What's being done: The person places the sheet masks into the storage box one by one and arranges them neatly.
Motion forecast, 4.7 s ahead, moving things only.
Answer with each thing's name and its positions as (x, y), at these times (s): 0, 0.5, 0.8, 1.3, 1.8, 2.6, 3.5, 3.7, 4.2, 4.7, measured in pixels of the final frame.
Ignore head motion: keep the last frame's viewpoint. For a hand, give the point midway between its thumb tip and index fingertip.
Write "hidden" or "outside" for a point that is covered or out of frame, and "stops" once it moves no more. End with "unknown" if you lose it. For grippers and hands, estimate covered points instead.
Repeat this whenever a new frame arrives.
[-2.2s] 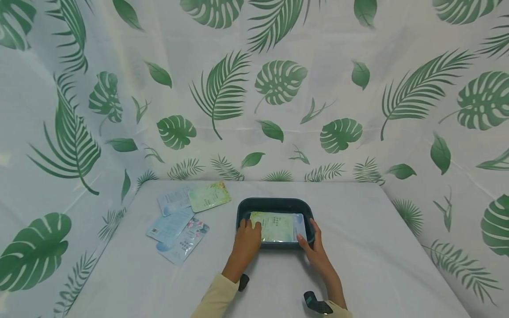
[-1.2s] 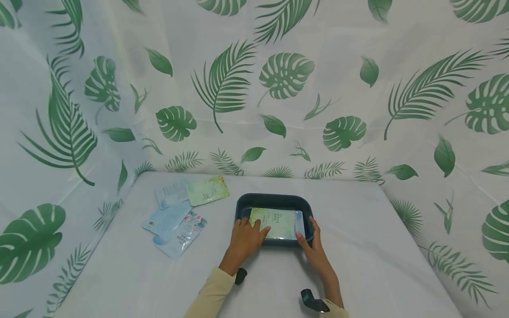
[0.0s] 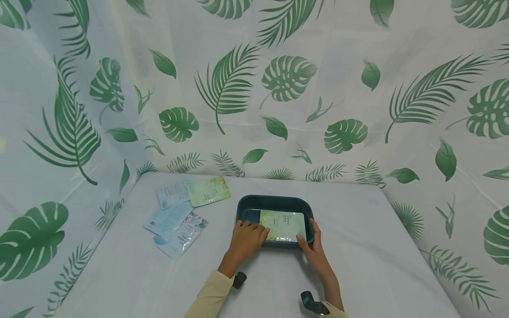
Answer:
blue floral sheet mask packet: (181, 235) (181, 235) (181, 235) (181, 235) (181, 235) (184, 233) (185, 236) (186, 238) (189, 238) (192, 244)
left hand: (275, 229) (274, 229) (274, 228) (273, 229) (227, 211) (178, 228) (180, 237) (179, 239) (184, 243) (187, 250)

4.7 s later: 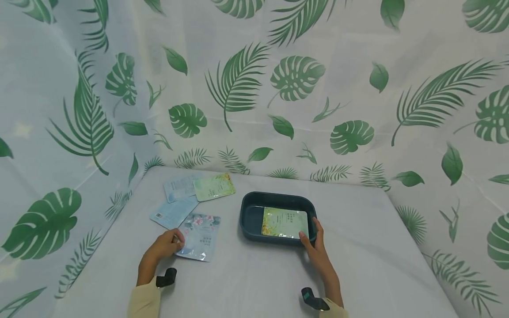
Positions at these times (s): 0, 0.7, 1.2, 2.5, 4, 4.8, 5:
blue floral sheet mask packet: (197, 237) (193, 221) (193, 218) (258, 202) (280, 221) stops
left hand: (192, 243) (189, 221) (187, 218) (253, 192) (278, 210) (276, 214) (275, 215)

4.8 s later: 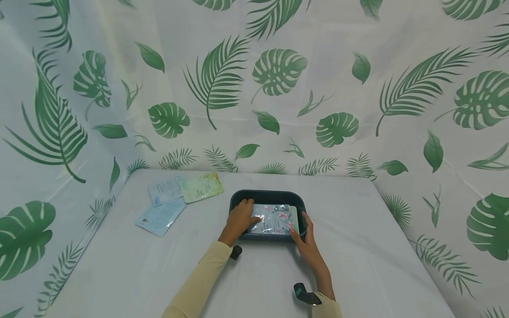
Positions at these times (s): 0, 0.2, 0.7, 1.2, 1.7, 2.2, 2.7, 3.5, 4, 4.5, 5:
left hand: (265, 211) (264, 212) (265, 212) (268, 211) (266, 208) (265, 208) (265, 206) (225, 199) (184, 203) (177, 200) (173, 201)

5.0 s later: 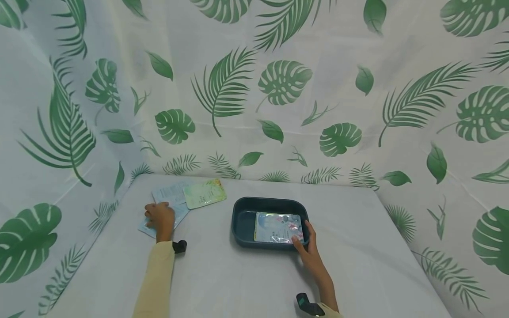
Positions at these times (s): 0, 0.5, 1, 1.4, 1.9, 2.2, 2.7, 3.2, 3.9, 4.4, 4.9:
pale blue sheet mask packet with printed text: (171, 195) (169, 197) (165, 201) (160, 203) (165, 205) (162, 204) (179, 198) (210, 202) (238, 213) (248, 219) (252, 222)
left hand: (176, 206) (174, 207) (171, 207) (163, 209) (167, 209) (162, 208) (179, 202) (209, 203) (236, 211) (247, 214) (250, 216)

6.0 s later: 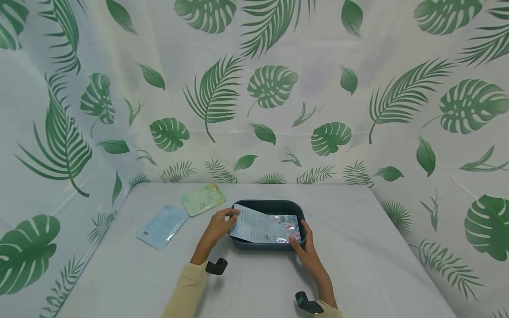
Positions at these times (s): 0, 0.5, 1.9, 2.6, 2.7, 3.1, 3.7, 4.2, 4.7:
pale blue sheet mask packet with printed text: (252, 224) (260, 226) (268, 227) (273, 228) stops
left hand: (247, 215) (252, 218) (260, 220) (265, 223) stops

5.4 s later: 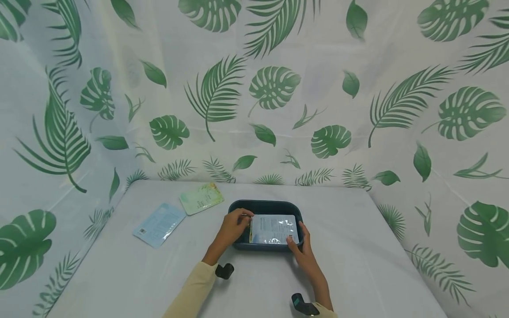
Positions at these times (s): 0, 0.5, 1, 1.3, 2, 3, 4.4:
green sheet mask packet: (201, 199) (201, 199) (201, 199) (202, 198) (202, 199) (204, 209) (241, 219)
left hand: (259, 215) (219, 213) (210, 212) (207, 215) (200, 211) (204, 212) (241, 216)

